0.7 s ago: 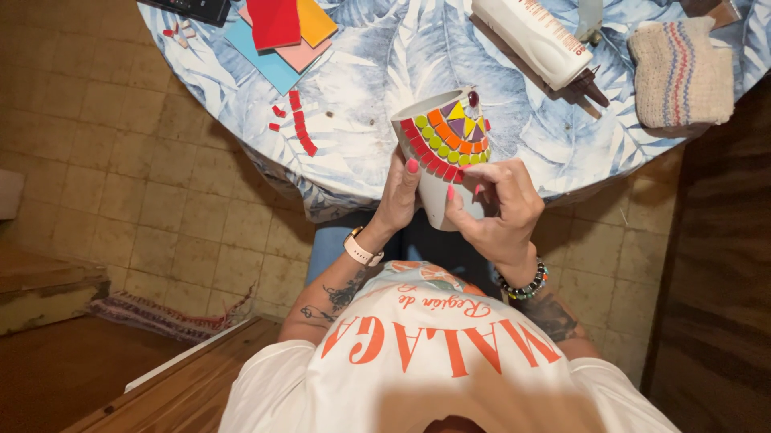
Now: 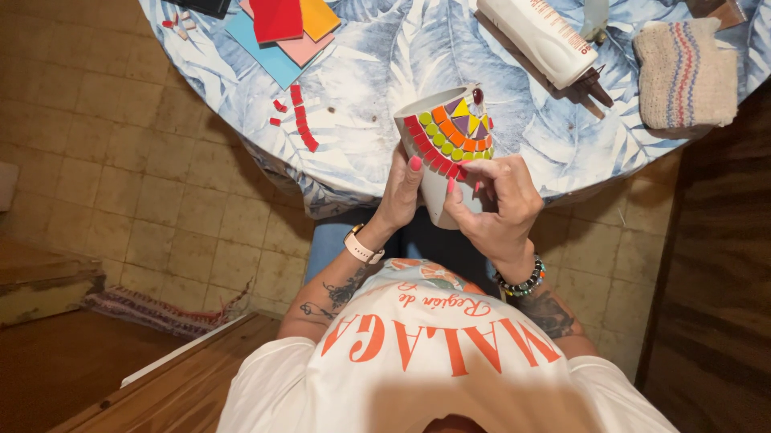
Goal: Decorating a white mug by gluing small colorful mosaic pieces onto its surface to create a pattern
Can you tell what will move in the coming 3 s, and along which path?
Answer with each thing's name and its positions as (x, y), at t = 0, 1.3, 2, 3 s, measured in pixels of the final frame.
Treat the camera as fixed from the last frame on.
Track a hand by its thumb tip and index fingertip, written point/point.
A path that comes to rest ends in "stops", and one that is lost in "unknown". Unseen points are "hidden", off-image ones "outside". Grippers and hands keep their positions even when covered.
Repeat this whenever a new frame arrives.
right hand: (451, 176)/(467, 165) (451, 177)/(467, 166) (480, 184)/(498, 171) (468, 183)/(475, 173)

